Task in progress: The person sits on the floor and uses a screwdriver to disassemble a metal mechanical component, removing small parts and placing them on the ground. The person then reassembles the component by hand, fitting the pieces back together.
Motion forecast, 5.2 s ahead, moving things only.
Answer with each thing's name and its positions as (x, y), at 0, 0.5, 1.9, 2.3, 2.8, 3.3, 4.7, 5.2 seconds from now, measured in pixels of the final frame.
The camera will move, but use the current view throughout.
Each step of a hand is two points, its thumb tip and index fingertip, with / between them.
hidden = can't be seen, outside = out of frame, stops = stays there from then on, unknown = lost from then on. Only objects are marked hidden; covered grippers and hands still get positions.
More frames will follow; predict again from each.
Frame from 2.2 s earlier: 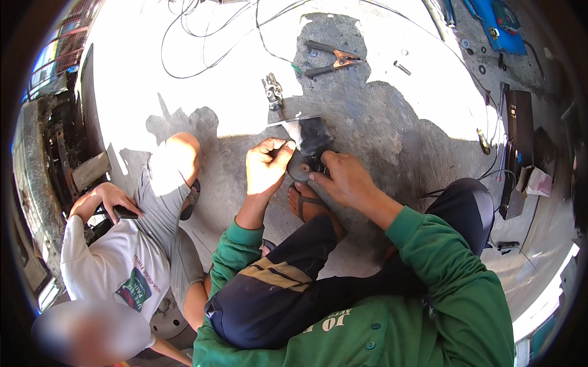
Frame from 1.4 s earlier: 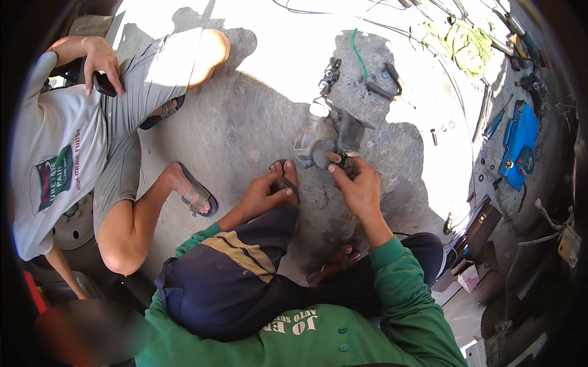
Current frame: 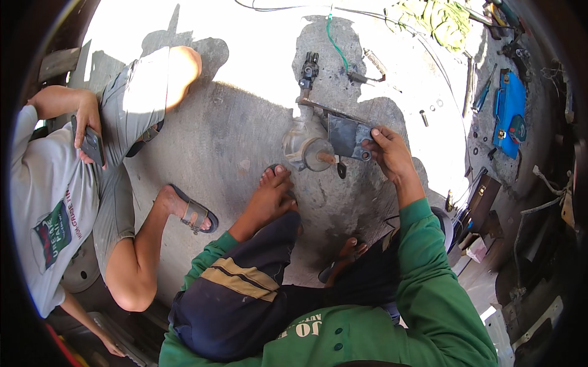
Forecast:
flat metal bracket plate: (349, 138) (342, 136) (342, 121) (349, 117) (360, 121) (370, 132) (378, 171) (349, 150)
left hand: (291, 203)/(290, 186) (289, 202)/(289, 184) (301, 97)/(292, 54) outside (363, 8)/(361, 3) (384, 35)/(377, 36) (317, 17)/(316, 22) (302, 13)/(301, 15)
right hand: (374, 128)/(366, 133) (369, 129)/(363, 133) (363, 117)/(357, 117) (368, 111)/(364, 112) (383, 119)/(378, 122) (397, 132)/(392, 132) (386, 189)/(394, 186) (347, 189)/(354, 182)

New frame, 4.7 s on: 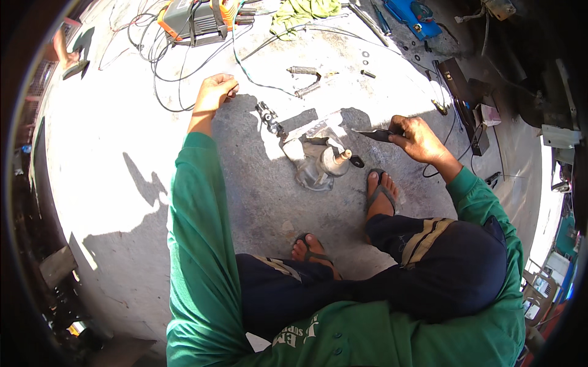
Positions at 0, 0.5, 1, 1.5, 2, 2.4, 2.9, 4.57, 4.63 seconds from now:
flat metal bracket plate: (375, 134) (344, 140) (348, 142) (349, 139) (332, 136) (329, 136) (331, 133) (332, 138) (332, 138)
left hand: (233, 79)/(235, 83) (221, 85)/(220, 88) (225, 83)/(224, 86) (222, 81)/(222, 85) (221, 88)/(220, 93) (224, 89)/(222, 93) (223, 91)/(221, 96) (220, 98)/(218, 100) (221, 99)/(219, 100)
right hand: (392, 139)/(395, 131) (370, 166)/(370, 156) (362, 153)/(365, 144) (361, 156)/(369, 157) (347, 168)/(355, 158) (345, 164)/(347, 151) (342, 154)/(353, 141) (349, 154)/(352, 146) (349, 155)/(351, 146)

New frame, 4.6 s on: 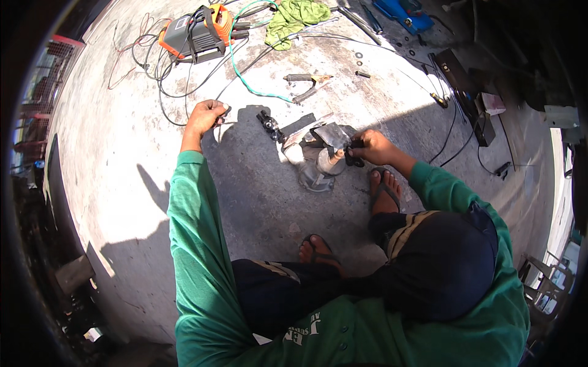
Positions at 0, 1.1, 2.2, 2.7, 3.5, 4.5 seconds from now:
flat metal bracket plate: (334, 138) (331, 134) (332, 134) (342, 133) (363, 134) (356, 132)
left hand: (227, 107)/(226, 108) (228, 103)/(227, 105) (229, 102)/(227, 106) (236, 103)/(234, 106) (230, 97)/(226, 102) (232, 94)/(230, 98)
right hand: (351, 153)/(353, 144) (348, 147)/(352, 144) (353, 147)/(348, 139) (357, 148)/(361, 145) (386, 140)/(385, 141) (379, 135)/(382, 137)

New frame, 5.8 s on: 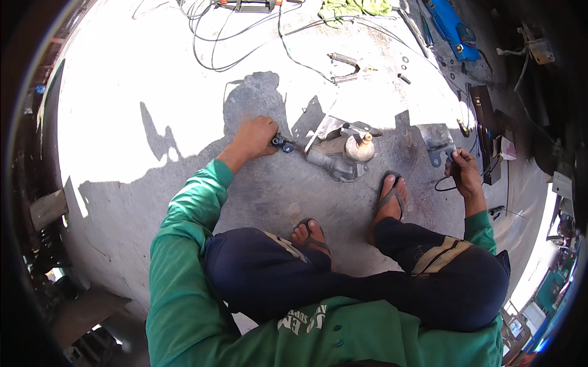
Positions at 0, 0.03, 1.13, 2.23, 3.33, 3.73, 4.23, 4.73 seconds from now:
flat metal bracket plate: (436, 141) (441, 142) (461, 36) (421, 92) (357, 162) (344, 167) stops
metal steering gearbox with shaft and joint: (342, 155) (343, 154) (330, 144) (336, 136) (359, 142) stops
left hand: (273, 149)/(272, 133) (274, 157)/(272, 141) (297, 202)/(281, 195) (311, 211)/(301, 202) (340, 245)/(325, 220) (328, 252)/(325, 223) (323, 256)/(312, 226) (324, 257)/(320, 219)
right hand: (454, 151)/(454, 157) (459, 151)/(459, 157) (479, 45)/(479, 43) (431, 87)/(431, 88) (373, 175)/(370, 170) (356, 192)/(351, 179) (348, 194)/(356, 184) (349, 189)/(359, 185)

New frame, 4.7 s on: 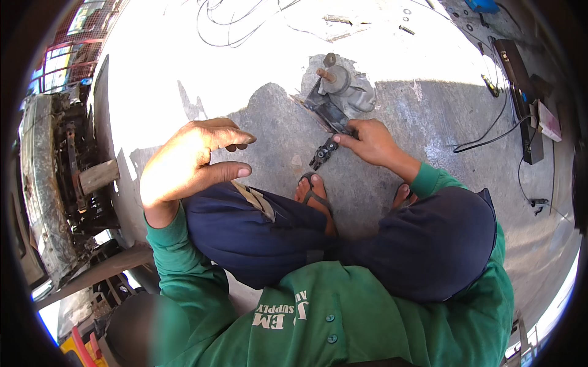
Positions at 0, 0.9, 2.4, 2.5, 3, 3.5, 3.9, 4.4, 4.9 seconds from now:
flat metal bracket plate: (334, 117) (329, 118) (323, 110) (322, 110) (325, 115) (333, 110) stops
left hand: (247, 176)/(251, 143) (251, 168)/(256, 130) (321, 141)/(322, 137) (320, 144)/(321, 139) (280, 102)/(277, 90) (218, 179)/(217, 172) (248, 159)/(248, 150) (269, 180)/(269, 171) (268, 183)/(267, 174)
right hand: (335, 140)/(354, 140) (340, 140)/(353, 139) (339, 133)/(348, 135) (338, 139)/(347, 135) (348, 135)/(355, 132) (347, 133)/(361, 136) (341, 139)/(354, 139) stops

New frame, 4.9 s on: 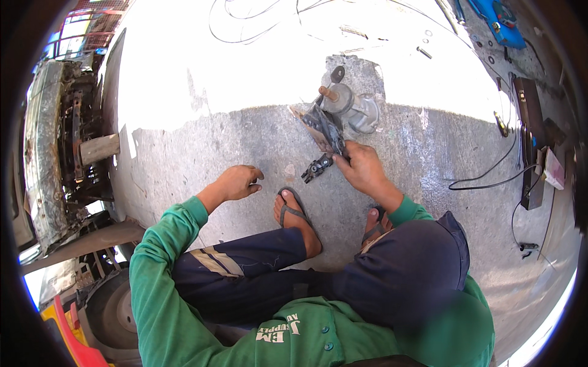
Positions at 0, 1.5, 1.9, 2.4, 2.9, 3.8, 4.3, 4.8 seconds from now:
left hand: (258, 188)/(260, 178) (256, 189)/(257, 179) (256, 186)/(257, 178) (257, 184)/(258, 176) (257, 184)/(259, 175) (259, 182)/(259, 172) (312, 90)/(307, 92) (318, 93)/(312, 90)

